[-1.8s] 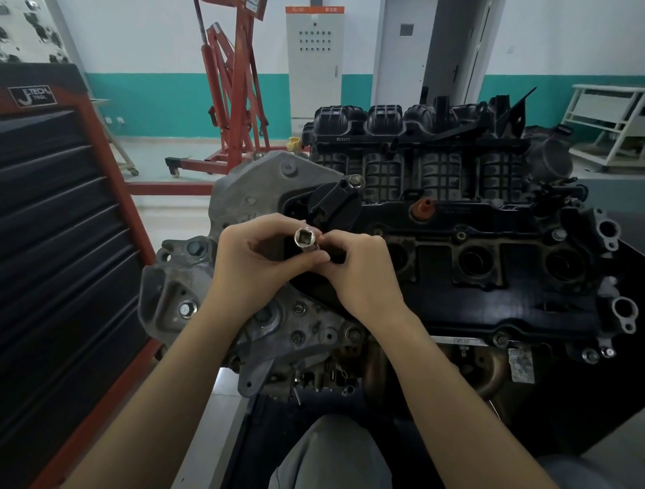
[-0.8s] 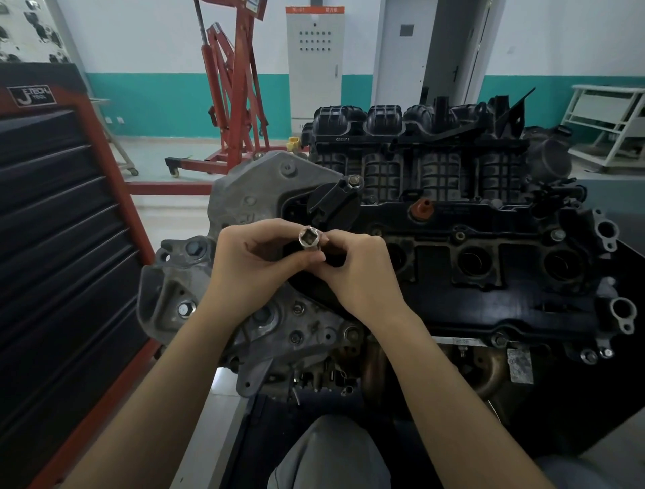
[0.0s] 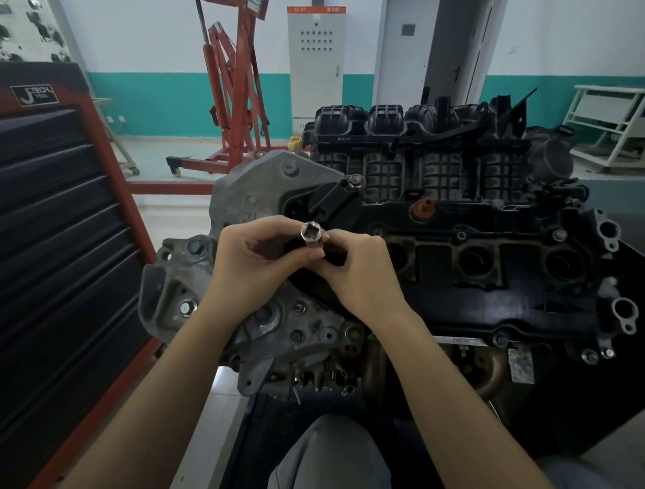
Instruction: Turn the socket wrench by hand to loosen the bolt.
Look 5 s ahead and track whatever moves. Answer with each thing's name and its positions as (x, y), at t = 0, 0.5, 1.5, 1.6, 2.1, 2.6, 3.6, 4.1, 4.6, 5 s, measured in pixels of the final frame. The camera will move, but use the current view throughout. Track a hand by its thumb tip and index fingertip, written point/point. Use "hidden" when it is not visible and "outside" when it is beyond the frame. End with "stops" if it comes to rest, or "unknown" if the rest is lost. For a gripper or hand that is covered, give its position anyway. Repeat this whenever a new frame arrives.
chrome socket wrench extension bar: (312, 236) (314, 239) (308, 228) (306, 227) (308, 232) (312, 238) (299, 228) (307, 233) stops
left hand: (323, 253)/(322, 227) (322, 255)/(324, 225) (317, 245)/(316, 217) (315, 244)/(316, 212) (317, 247)/(322, 217) (322, 253)/(322, 226) (314, 240)/(313, 216) (316, 247)/(315, 223) (317, 249)/(319, 214) (315, 248)/(317, 216)
right hand: (304, 254)/(305, 242) (306, 254)/(305, 242) (300, 252)/(304, 234) (299, 254)/(303, 229) (301, 254)/(300, 233) (309, 255)/(305, 236) (306, 248)/(310, 226) stops

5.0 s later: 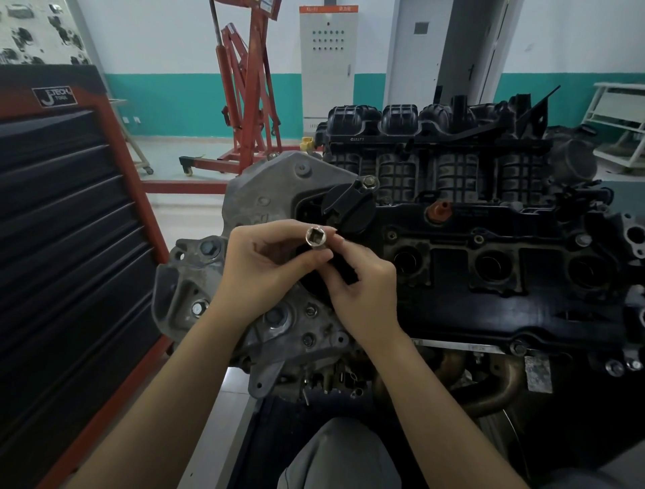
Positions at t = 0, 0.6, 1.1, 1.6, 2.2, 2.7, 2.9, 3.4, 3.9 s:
left hand: (328, 251)/(330, 219) (337, 258)/(331, 232) (333, 258)/(332, 230) (335, 261)/(340, 230) (337, 260)/(333, 233) (331, 255)/(330, 227) (336, 259)/(332, 233) (335, 259)/(329, 233) (333, 253)/(333, 228)

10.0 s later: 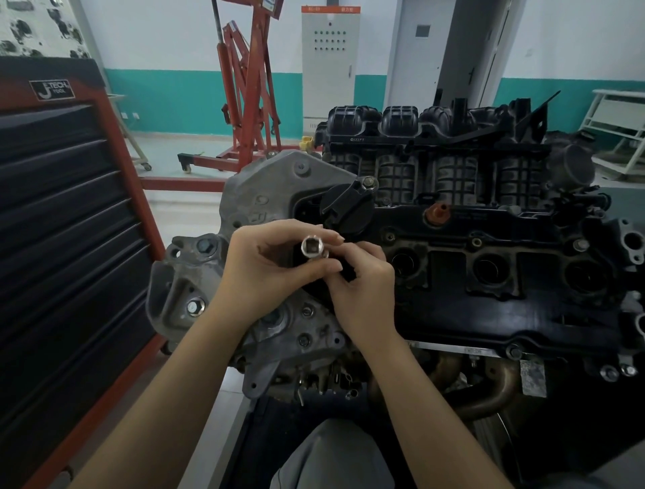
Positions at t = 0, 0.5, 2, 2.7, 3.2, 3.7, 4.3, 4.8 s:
chrome socket wrench extension bar: (314, 248) (320, 245) (323, 248) (327, 249) (324, 244) (324, 248) (325, 241) (325, 241)

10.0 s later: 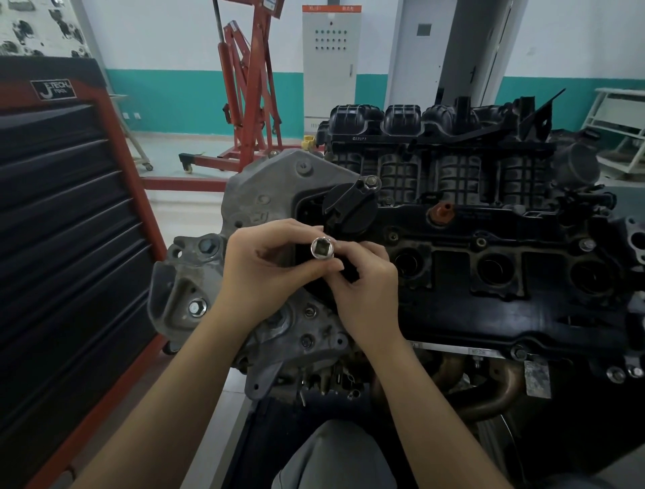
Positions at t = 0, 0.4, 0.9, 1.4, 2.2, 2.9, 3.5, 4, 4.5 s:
chrome socket wrench extension bar: (322, 249) (318, 246) (318, 235) (322, 247) (325, 251) (325, 245) (331, 246) (326, 247) (328, 242)
left hand: (338, 260)/(333, 232) (336, 256)/(332, 234) (328, 251)/(332, 223) (334, 261)/(336, 231) (336, 264)/(340, 239) (337, 260)/(336, 236) stops

